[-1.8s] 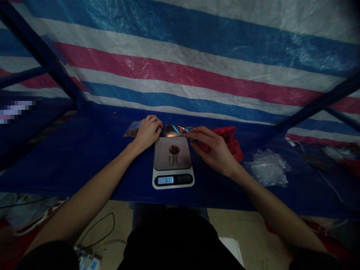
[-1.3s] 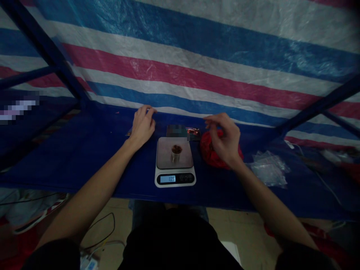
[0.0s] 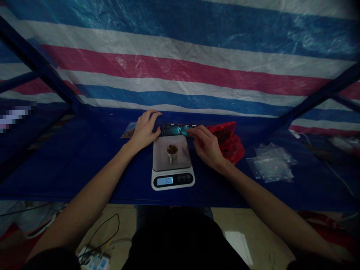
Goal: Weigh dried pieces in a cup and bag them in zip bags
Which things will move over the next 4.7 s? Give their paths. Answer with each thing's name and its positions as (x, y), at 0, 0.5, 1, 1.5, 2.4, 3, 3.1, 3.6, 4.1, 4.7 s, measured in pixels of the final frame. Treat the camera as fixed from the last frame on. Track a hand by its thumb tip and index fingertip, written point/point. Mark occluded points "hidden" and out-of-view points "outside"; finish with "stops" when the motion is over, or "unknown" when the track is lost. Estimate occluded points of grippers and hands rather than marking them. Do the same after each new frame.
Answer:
small clear zip bag: hidden hidden hidden hidden hidden hidden hidden (273, 165) (289, 157) (180, 78)
left hand: (159, 127)/(163, 115) (159, 128)/(163, 116) (158, 128)/(163, 116) (150, 120)/(157, 113) (153, 120)/(159, 116) (153, 120)/(158, 116) (153, 119)/(158, 115) (156, 119)/(160, 113) (186, 127)/(195, 119) (197, 83)/(183, 85)
right hand: (196, 137)/(184, 133) (194, 139)/(181, 136) (192, 140)/(179, 138) (191, 141)/(179, 139) (191, 143)/(180, 139) (204, 129)/(194, 122) (236, 124)/(226, 115) (274, 166)/(284, 163) (293, 147)/(299, 132) (183, 73)/(185, 63)

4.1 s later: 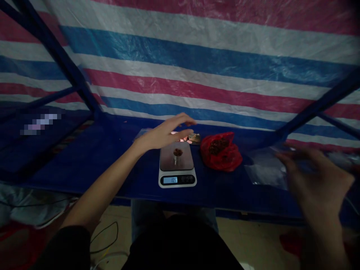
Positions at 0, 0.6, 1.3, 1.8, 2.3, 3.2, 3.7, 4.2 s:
small clear plastic cup: (178, 155) (178, 155) (178, 155) (178, 155) (177, 153) (180, 122) (176, 123) (185, 105)
small clear zip bag: (271, 159) (188, 98) (185, 103) (172, 118) (163, 129) (165, 130) (166, 131) (163, 130)
left hand: (191, 132)/(197, 126) (199, 101)/(189, 102) (183, 105)/(188, 103) (185, 118)/(190, 118) (163, 134)/(169, 125) (172, 132)/(169, 129) (173, 133)/(172, 129) (174, 127)/(171, 127)
right hand: (273, 151)/(276, 140) (190, 94)/(191, 89) (188, 109)/(179, 105) (189, 124)/(183, 129) (186, 157)/(171, 151) (173, 134)/(175, 124) (171, 131)/(166, 124) (181, 109)/(177, 102)

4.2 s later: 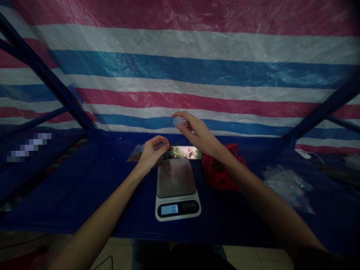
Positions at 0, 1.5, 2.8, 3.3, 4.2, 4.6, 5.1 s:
small clear plastic cup: (180, 122) hidden (206, 183) stops
small clear zip bag: (159, 149) (167, 154) (185, 162) (186, 171) (145, 149) stops
left hand: (172, 145)/(168, 145) (176, 156)/(176, 153) (178, 149)/(180, 156) (187, 156)/(187, 161) (146, 137)/(144, 137) (138, 140)/(142, 139) (136, 138)/(142, 138)
right hand: (176, 126)/(171, 119) (173, 157)/(170, 157) (193, 150)/(196, 160) (188, 155)/(189, 165) (215, 166)/(213, 162) (215, 163)/(208, 157) (213, 160)/(209, 160)

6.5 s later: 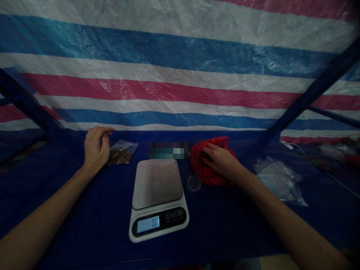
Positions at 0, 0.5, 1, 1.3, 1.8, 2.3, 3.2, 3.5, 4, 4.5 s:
left hand: (106, 134)/(116, 131) (108, 133)/(117, 132) (105, 133)/(115, 132) (109, 134)/(118, 132) (113, 134)/(121, 136) (111, 136)/(121, 137) (117, 141)/(129, 142) (124, 139)/(132, 144) (119, 139)/(128, 144) (121, 140)/(129, 144)
right hand: (202, 156)/(201, 155) (203, 155)/(200, 155) (203, 156)/(201, 154) (204, 155)/(201, 154) (205, 153)/(202, 153) (209, 148)/(203, 148) (224, 140)/(220, 137) (208, 158)/(203, 154) (195, 186)/(189, 186) (193, 185)/(187, 185)

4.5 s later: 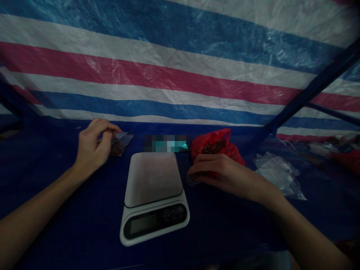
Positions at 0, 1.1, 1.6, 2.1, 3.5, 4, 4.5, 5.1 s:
left hand: (111, 129)/(121, 134) (115, 130)/(123, 135) (118, 133)/(126, 137) (116, 132)/(124, 137) (120, 134)/(128, 139) (120, 136)/(128, 139) (121, 137)/(128, 142) (122, 138)/(127, 142)
right hand: (194, 179)/(187, 181) (193, 181)/(187, 180) (191, 183)/(187, 181) (215, 154)/(206, 153) (194, 174)/(190, 179) (194, 178)/(186, 180) unknown

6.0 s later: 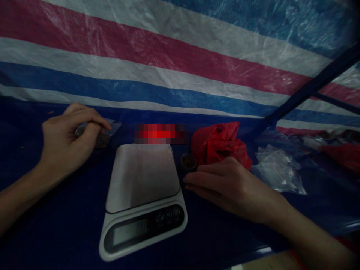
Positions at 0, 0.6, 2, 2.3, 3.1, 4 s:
small clear plastic cup: (188, 163) (187, 161) (192, 180) stops
left hand: (98, 123)/(109, 131) (98, 124)/(110, 131) (98, 125)/(107, 132) (100, 126)/(109, 133) (96, 126)/(103, 128) (103, 130)/(106, 126)
right hand: (189, 184)/(183, 182) (191, 161)/(182, 153) (232, 144)/(216, 146) (239, 147)/(229, 152) (218, 146)/(211, 151) (191, 185)/(183, 183)

